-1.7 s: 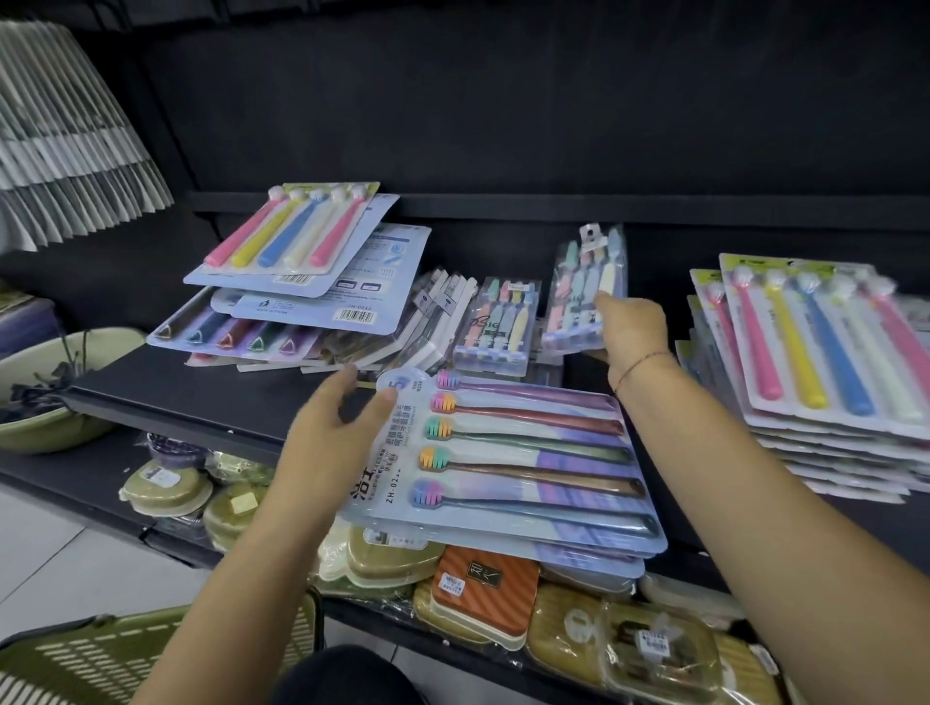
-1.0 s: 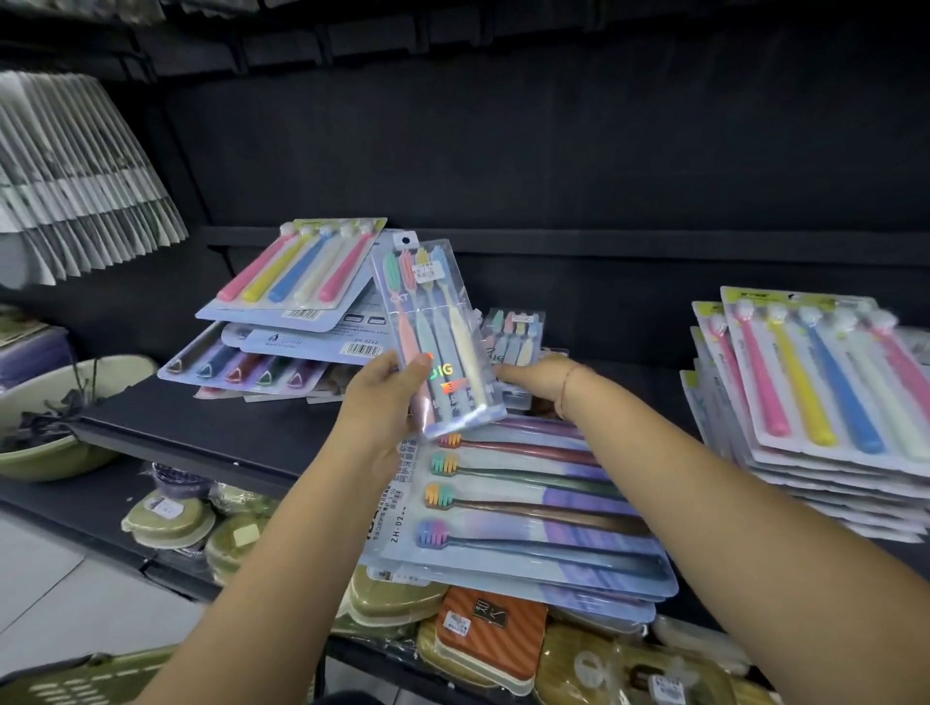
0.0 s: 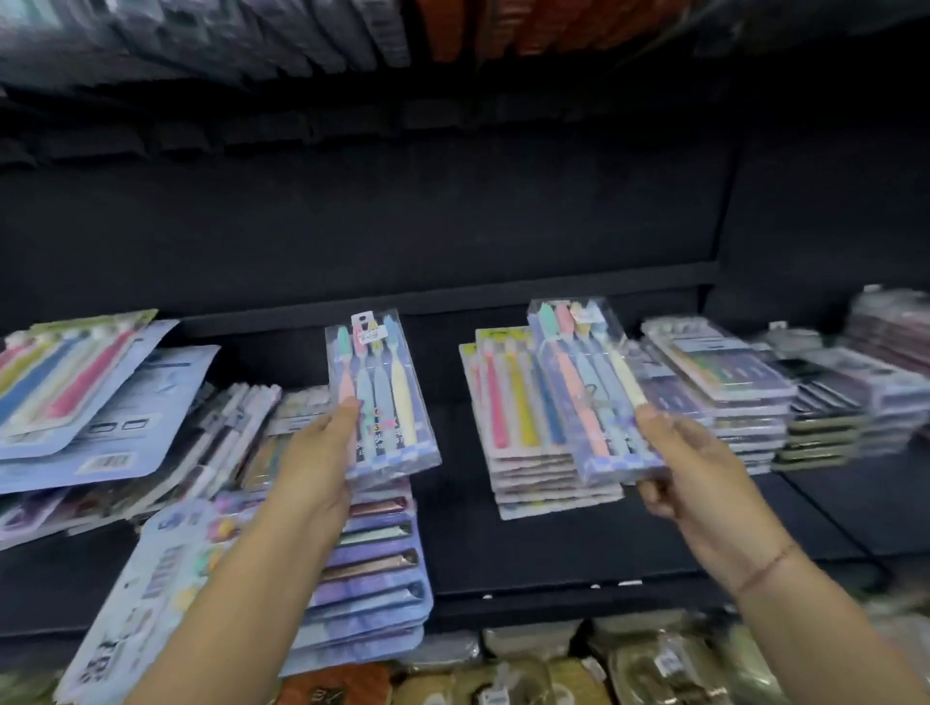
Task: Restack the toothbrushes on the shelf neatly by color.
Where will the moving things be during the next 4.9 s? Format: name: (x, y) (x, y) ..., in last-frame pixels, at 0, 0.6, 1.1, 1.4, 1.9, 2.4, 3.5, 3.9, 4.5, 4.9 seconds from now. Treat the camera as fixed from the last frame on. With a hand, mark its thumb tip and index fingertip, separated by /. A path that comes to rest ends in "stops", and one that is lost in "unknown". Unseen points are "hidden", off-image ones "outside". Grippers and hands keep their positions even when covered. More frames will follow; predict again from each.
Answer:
clear box of four pastel toothbrushes: (378, 395) (590, 371) (664, 363) (661, 362) (607, 344) (821, 319) (869, 330) stops
clear box of four pastel toothbrushes: (596, 390) (843, 386) (880, 352) (857, 349) (914, 332) hidden hidden hidden hidden hidden
left hand: (363, 398)/(379, 407) (570, 364)/(582, 369) (649, 353)/(646, 363) (645, 356)/(654, 363) (591, 352)/(610, 353) (728, 352)/(700, 323) (648, 389)/(637, 346) (318, 490)/(288, 453) (311, 519)/(294, 471) (310, 518)/(293, 472)
right hand: (634, 408)/(622, 424) (918, 419)/(899, 415) outside (929, 357)/(920, 360) (744, 374)/(734, 369) (895, 339)/(883, 345) (841, 313)/(865, 296) (368, 422)/(370, 430) (348, 412)/(370, 449) (312, 429)/(316, 446)

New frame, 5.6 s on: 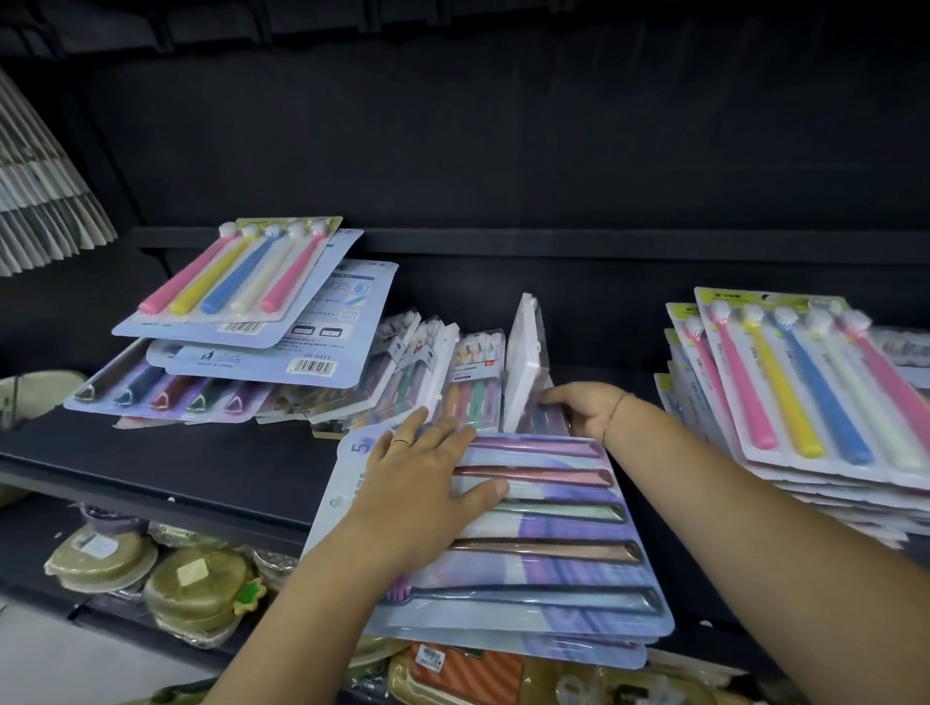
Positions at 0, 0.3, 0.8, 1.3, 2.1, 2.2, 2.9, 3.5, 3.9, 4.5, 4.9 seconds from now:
white-banded box of five pastel toothbrushes: (523, 360) (519, 360) (494, 325) (658, 324) outside outside hidden hidden hidden hidden hidden
white-banded box of five pastel toothbrushes: (546, 407) (556, 386) (555, 343) (835, 317) outside outside outside stops
white-banded box of five pastel toothbrushes: (474, 379) (474, 379) (474, 379) (474, 379) (474, 379) (474, 379) (474, 379) (478, 383) (531, 343) outside outside
left hand: (506, 473)/(478, 411) (519, 398)/(485, 388) (483, 347)/(471, 348) (646, 347)/(666, 347) unknown
right hand: (530, 404)/(528, 408) (548, 390)/(553, 392) (569, 342)/(568, 345) outside outside outside outside (475, 394)/(467, 403) (544, 339)/(548, 354) outside outside

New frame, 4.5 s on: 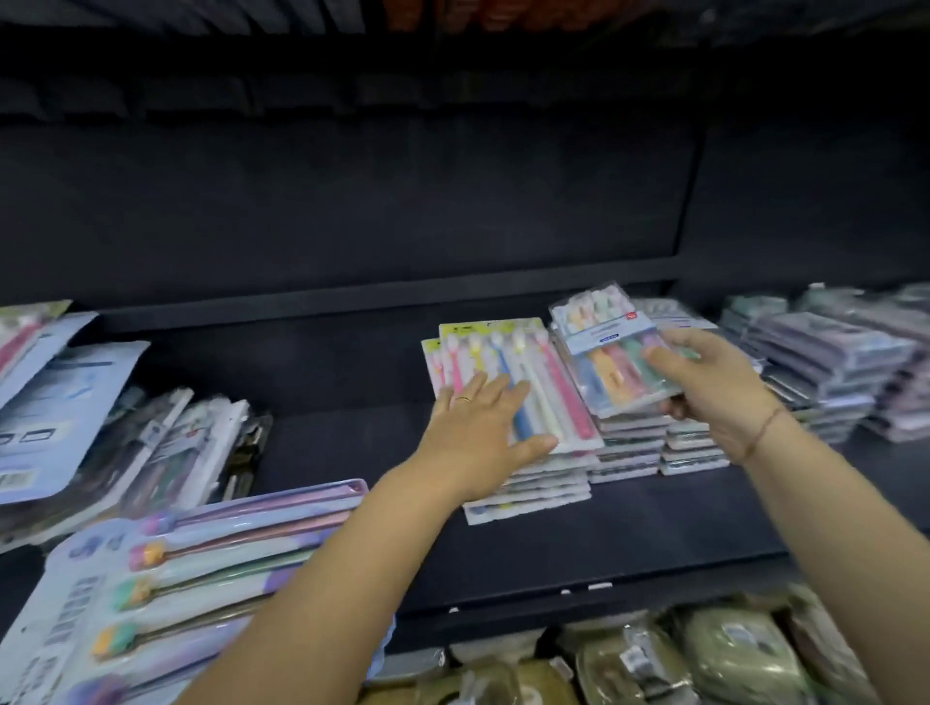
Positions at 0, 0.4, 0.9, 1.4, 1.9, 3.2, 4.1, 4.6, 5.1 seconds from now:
white-banded box of five pastel toothbrushes: (182, 451) (182, 451) (182, 451) (182, 451) (196, 449) (620, 296) (623, 341) stops
white-banded box of five pastel toothbrushes: (218, 451) (218, 451) (218, 451) (218, 451) (240, 441) (709, 281) (701, 325) hidden hidden
white-banded box of five pastel toothbrushes: (131, 454) (131, 454) (131, 454) (131, 454) (131, 454) (131, 454) (131, 454) (131, 454) (151, 459)
left hand: (551, 432)/(527, 375) (547, 433)/(532, 388) (536, 433)/(507, 375) (188, 504)/(155, 467) (176, 501)/(115, 466) (635, 313)/(611, 324) (608, 337)/(595, 330) (199, 505)/(171, 479) (154, 480)/(126, 476)
right hand: (644, 347)/(642, 342) (616, 398)/(640, 355) (603, 375)/(609, 352) (235, 424)/(255, 453) (199, 451)/(205, 454) (733, 296)/(697, 308) (698, 336)/(738, 305) (284, 422)/(310, 416) (230, 435)/(269, 466)

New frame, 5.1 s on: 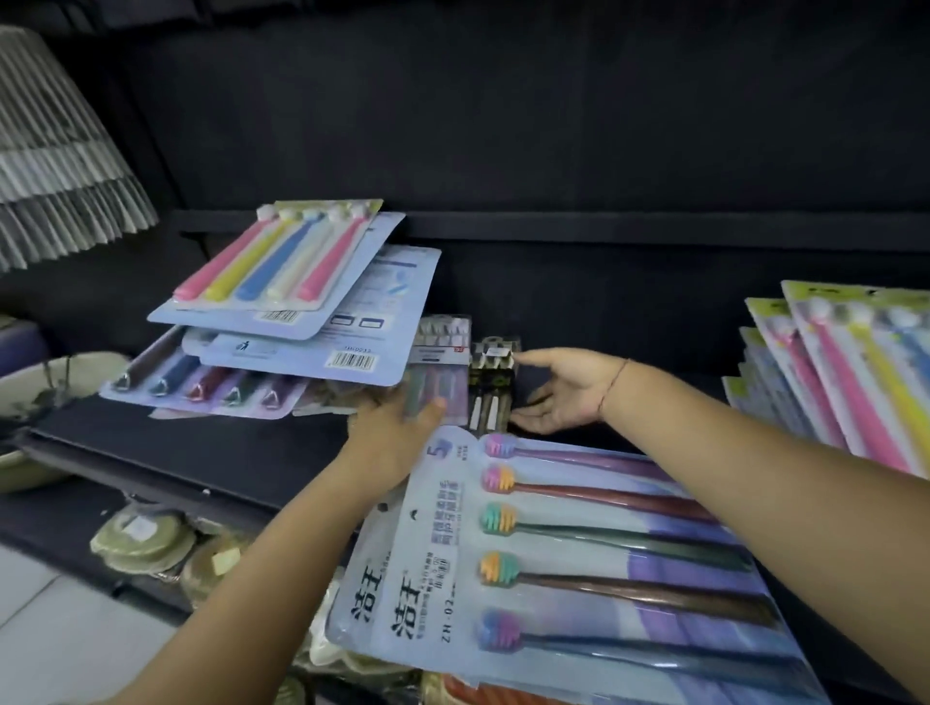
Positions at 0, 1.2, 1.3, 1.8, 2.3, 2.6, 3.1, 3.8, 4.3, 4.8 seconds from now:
white-banded box of five pastel toothbrushes: (436, 368) (493, 335) (499, 333) (535, 297) outside outside outside outside outside outside
black and gold toothbrush box: (493, 385) (538, 405) (559, 393) (680, 320) outside outside outside outside stops
left hand: (453, 393)/(414, 379) (483, 361)/(493, 368) (489, 358)/(496, 363) (533, 333)/(539, 338) outside outside outside outside outside outside
right hand: (505, 362)/(522, 402) (529, 385)/(532, 386) (570, 370)/(569, 369) (701, 325)/(703, 312) unknown

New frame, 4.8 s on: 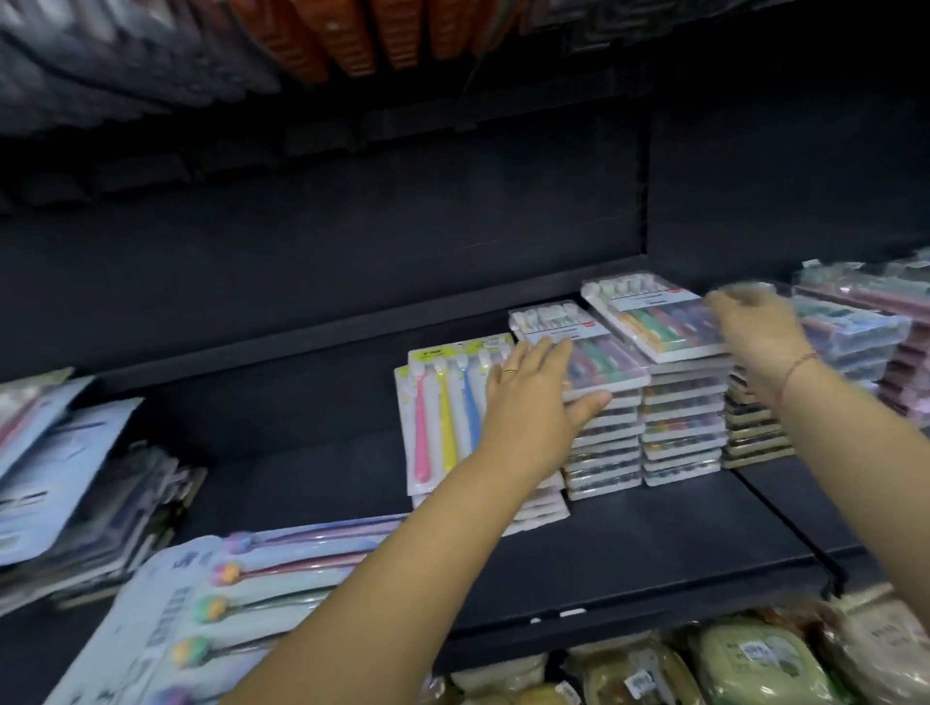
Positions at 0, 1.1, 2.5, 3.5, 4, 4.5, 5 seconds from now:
white-banded box of five pastel toothbrushes: (657, 315) hidden hidden hidden hidden hidden (612, 323)
bunch of blue cards of dark toothbrushes: (240, 611) (267, 634) (289, 503) (346, 521) stops
yellow-topped pack of bright toothbrushes: (22, 404) (22, 404) (22, 404) (22, 404) (35, 441) (242, 384) (475, 397)
blue card of five dark toothbrushes: (36, 429) (36, 429) (36, 429) (36, 429) (57, 507) (234, 499) (317, 421)
left hand: (602, 384)/(567, 327) outside (243, 562)/(241, 514) outside outside (19, 425)/(51, 430) (246, 452)/(270, 452)
right hand: (706, 300)/(706, 306) (155, 566)/(242, 523) (302, 579)/(333, 480) (75, 529)/(90, 498) outside (193, 430)/(203, 406) (445, 441)/(468, 432)

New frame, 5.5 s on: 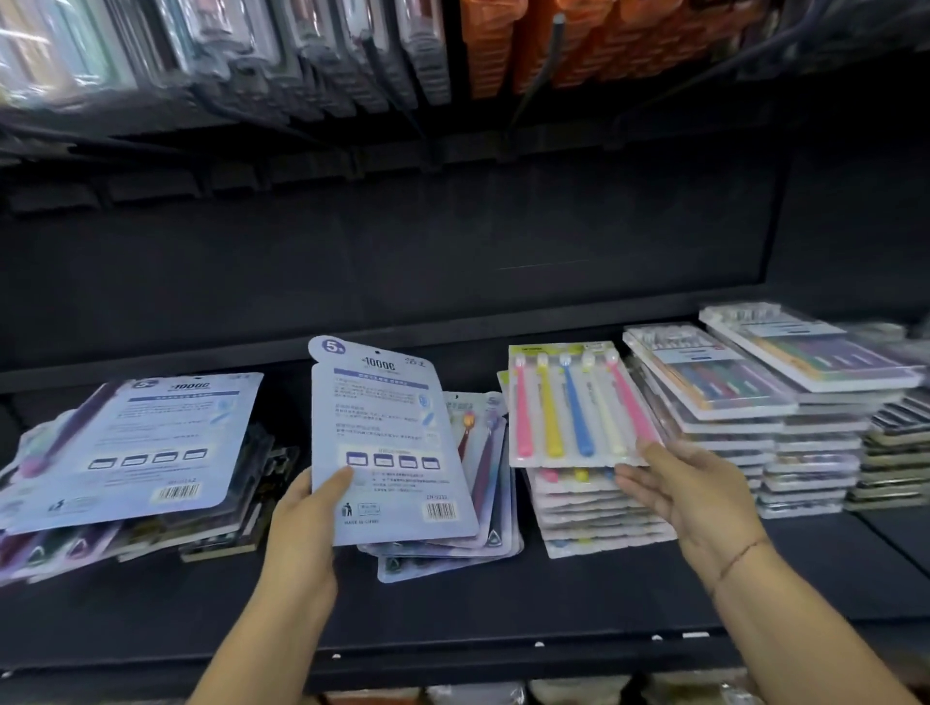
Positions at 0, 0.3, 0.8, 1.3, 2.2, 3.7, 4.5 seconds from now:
yellow-topped pack of bright toothbrushes: (578, 404) (627, 391) stops
blue card of five dark toothbrushes: (389, 440) (423, 422) (536, 431) (537, 424) (427, 462) stops
blue card of five dark toothbrushes: (138, 448) (138, 448) (138, 448) (138, 448) (126, 450) (347, 524) (445, 458)
left hand: (352, 470)/(357, 455) (401, 456)/(408, 439) (468, 448)/(472, 450) (409, 420)/(431, 425) (162, 484)/(227, 496) (277, 522)/(290, 521) (328, 495)/(367, 515)
right hand: (635, 441)/(646, 436) (538, 519)/(584, 420) (561, 463)/(537, 435) (574, 484)/(557, 486) (294, 499)/(288, 511) (449, 408)/(476, 371) (484, 474)/(462, 484)

